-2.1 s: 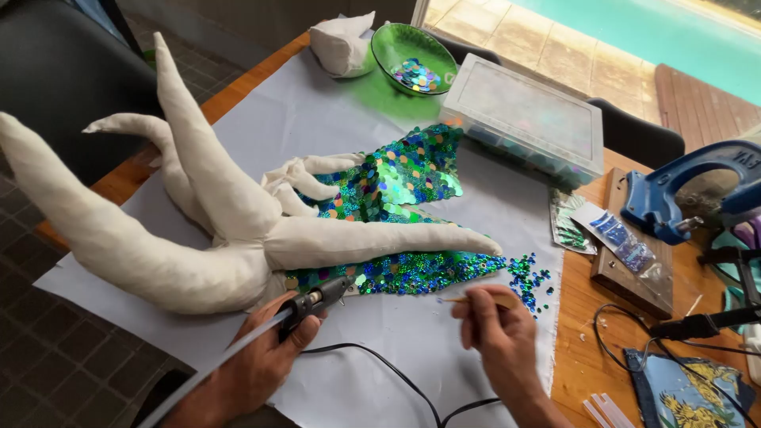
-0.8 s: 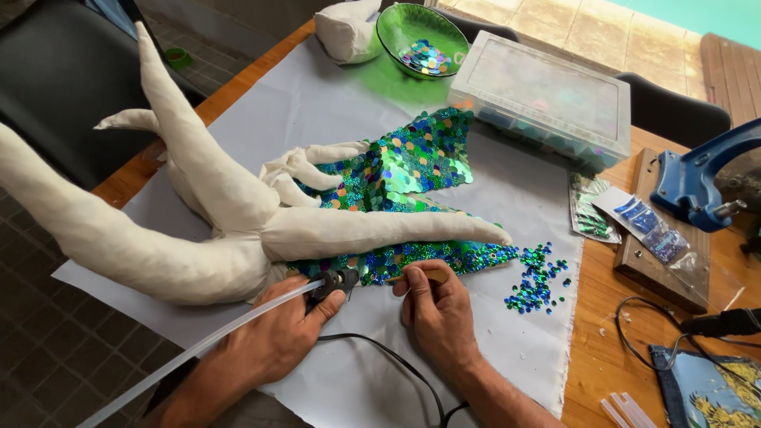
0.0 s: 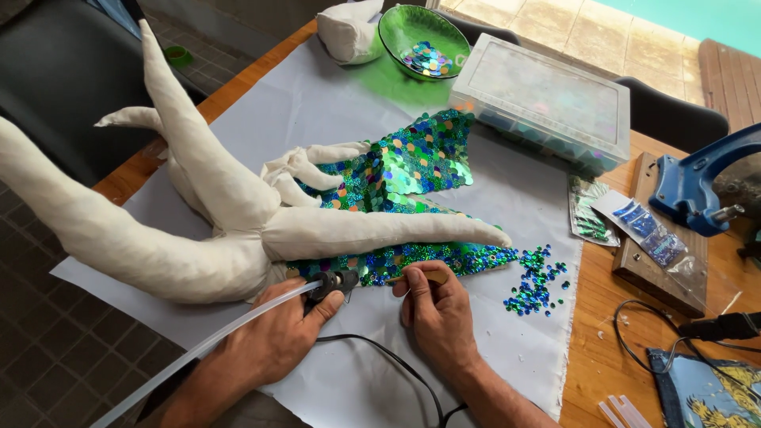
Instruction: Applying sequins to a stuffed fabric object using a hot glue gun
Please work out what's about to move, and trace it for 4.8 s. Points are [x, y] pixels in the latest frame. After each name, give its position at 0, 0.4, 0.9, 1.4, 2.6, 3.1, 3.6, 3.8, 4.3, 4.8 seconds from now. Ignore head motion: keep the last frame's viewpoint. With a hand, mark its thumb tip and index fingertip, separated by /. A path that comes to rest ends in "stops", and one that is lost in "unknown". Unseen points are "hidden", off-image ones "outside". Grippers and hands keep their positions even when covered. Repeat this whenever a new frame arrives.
black hot glue gun with glue stick: [333, 283] [331, 286] [308, 280] [297, 281] [311, 296] [306, 293] [304, 293] [304, 293] [316, 291] [325, 287]
thin wooden sequin picker tool: [423, 275] [423, 274] [396, 267] [383, 273] [485, 274] [552, 307] [543, 306] [557, 302] [497, 298] [434, 274]
left hand: [339, 293]/[318, 311] [335, 291]/[324, 307] [297, 294]/[310, 284] [282, 299]/[309, 280] [304, 311]/[326, 315] [299, 307]/[330, 308] [299, 305]/[331, 305] [299, 304]/[330, 305] [310, 303]/[321, 320] [325, 294]/[324, 299]
right hand: [411, 270]/[404, 277] [411, 270]/[405, 276] [384, 266]/[376, 270] [373, 270]/[367, 272] [479, 266]/[471, 270] [541, 299]/[532, 311] [532, 298]/[527, 305] [541, 291]/[533, 300] [495, 286]/[486, 296] [427, 266]/[418, 275]

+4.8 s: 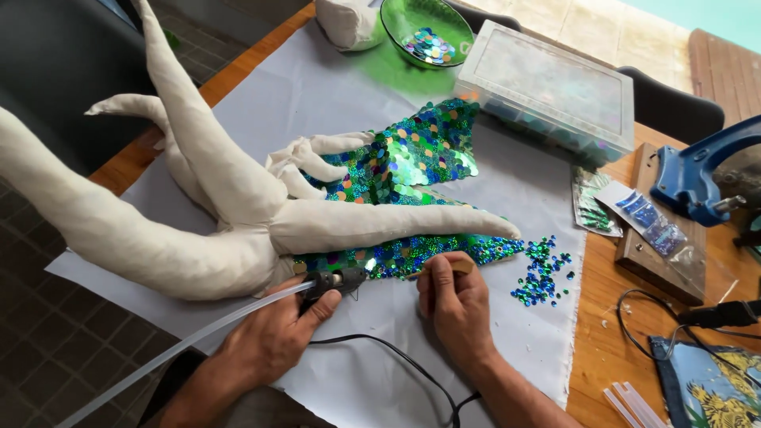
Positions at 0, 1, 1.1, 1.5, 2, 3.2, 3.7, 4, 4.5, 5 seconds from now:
black hot glue gun with glue stick: [334, 282] [342, 280] [342, 279] [342, 283] [334, 279] [313, 282] [298, 279] stops
thin wooden sequin picker tool: [445, 267] [449, 270] [450, 269] [450, 269] [449, 269] [434, 267] [400, 268] [402, 269] [393, 271] [400, 272]
left hand: [335, 290]/[332, 294] [349, 290]/[332, 308] [350, 291]/[328, 310] [351, 294]/[326, 315] [341, 285]/[330, 299] [299, 290]/[289, 362] [283, 296]/[328, 290] stops
right hand: [438, 260]/[428, 269] [445, 260]/[434, 272] [445, 261]/[435, 271] [444, 260]/[434, 271] [443, 259]/[434, 269] [427, 260]/[422, 269] [390, 264]/[382, 270] [392, 264]/[385, 272] [383, 267]/[379, 272] [387, 269]/[381, 273]

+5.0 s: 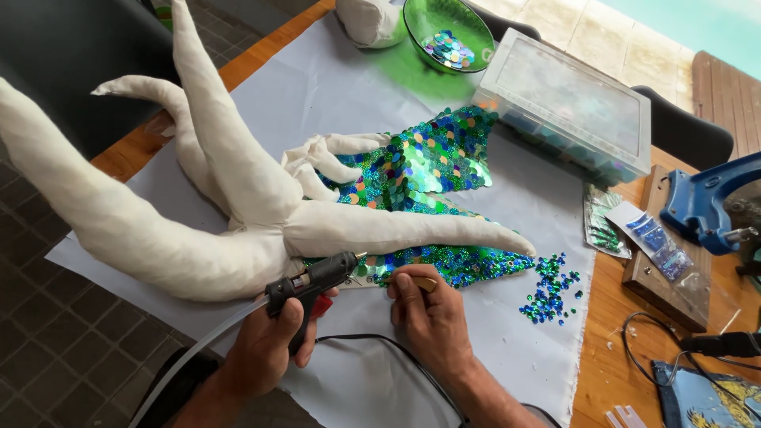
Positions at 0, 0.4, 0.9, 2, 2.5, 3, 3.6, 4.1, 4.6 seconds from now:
black hot glue gun with glue stick: [312, 282] [310, 281] [337, 302] [416, 344] [407, 339] [402, 324] [367, 316] [328, 315] [346, 287]
thin wooden sequin picker tool: [414, 282] [424, 281] [478, 306] [416, 332] [409, 333] [408, 327] [411, 329] [424, 330] [490, 307]
left hand: [293, 300]/[338, 294] [297, 302]/[341, 293] [320, 322]/[332, 304] [331, 353]/[335, 343] [341, 337]/[340, 334] [353, 351]/[350, 312] [349, 347]/[367, 302] [342, 337]/[354, 335] [361, 297]/[321, 353]
right hand: [401, 277]/[395, 281] [415, 276]/[405, 277] [463, 314]/[455, 296] [381, 372]/[391, 339] [377, 370]/[384, 335] [375, 358]/[382, 318] [358, 349]/[383, 335] [389, 344]/[399, 336] [471, 320]/[464, 303]

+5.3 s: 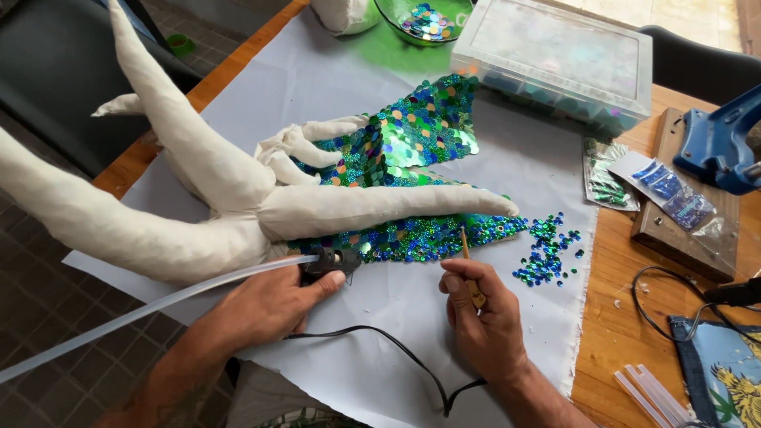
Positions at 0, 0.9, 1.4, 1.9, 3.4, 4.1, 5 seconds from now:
black hot glue gun with glue stick: [331, 262] [284, 281] [285, 281] [286, 280] [286, 271] [309, 274] [297, 269]
thin wooden sequin picker tool: [471, 269] [559, 273] [551, 276] [556, 272] [386, 257] [537, 269] [561, 271]
left hand: [344, 274]/[299, 317] [283, 294]/[316, 291] [283, 293]/[315, 288] [285, 292]/[316, 287] [285, 280]/[319, 288] [313, 285]/[330, 300] [299, 279]/[329, 288]
right hand: [453, 280]/[443, 267] [543, 264]/[536, 274] [532, 268]/[529, 269] [535, 263]/[529, 274] [372, 253]/[370, 259] [532, 258]/[518, 268] [546, 259]/[537, 272]

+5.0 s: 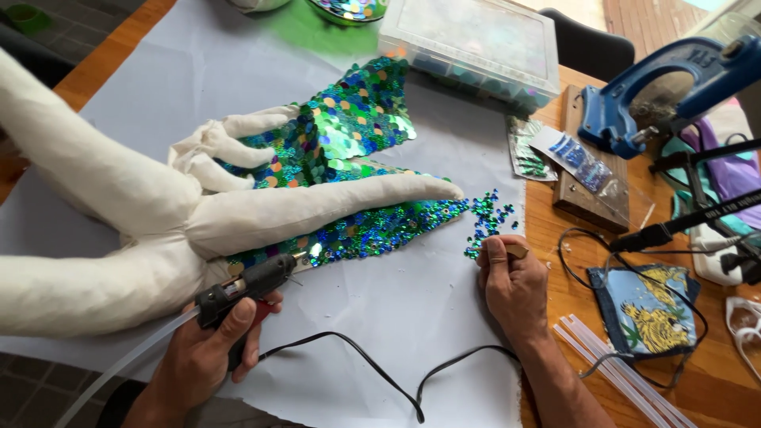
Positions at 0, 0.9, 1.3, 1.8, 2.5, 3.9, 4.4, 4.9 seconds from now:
black hot glue gun with glue stick: [244, 289] [246, 287] [249, 292] [245, 288] [247, 289] [244, 290] [246, 289] [254, 277]
thin wooden sequin picker tool: [507, 248] [518, 245] [397, 255] [342, 257] [336, 260] [537, 253] [526, 251] [537, 250]
left hand: [248, 300]/[283, 302] [250, 297]/[280, 305] [254, 303]/[283, 337] [252, 299]/[243, 372] [251, 301]/[285, 317] [249, 300]/[277, 308] [253, 299]/[280, 309] [261, 290]/[280, 311]
right hand: [493, 240]/[485, 253] [507, 221]/[489, 237] [382, 252]/[375, 259] [327, 255]/[320, 263] [321, 259]/[316, 261] [524, 244]/[513, 252] [511, 243]/[506, 247] [526, 235]/[514, 247]

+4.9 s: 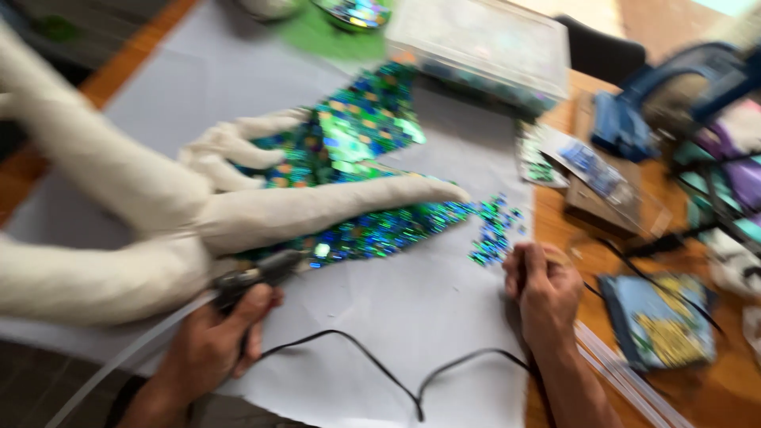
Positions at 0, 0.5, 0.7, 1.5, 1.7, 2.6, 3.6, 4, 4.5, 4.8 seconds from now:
thin wooden sequin picker tool: [541, 256] [511, 258] [526, 255] [519, 223] [515, 227] [499, 233] [492, 241] [497, 239] [497, 240] [490, 246]
right hand: [530, 240]/[518, 253] [506, 246]/[488, 256] [512, 245]/[499, 255] [510, 215]/[507, 223] [509, 219]/[500, 232] [488, 229]/[481, 238] [475, 240]/[476, 240] [485, 236]/[483, 238] [484, 238]/[481, 243] [476, 245]/[476, 243]

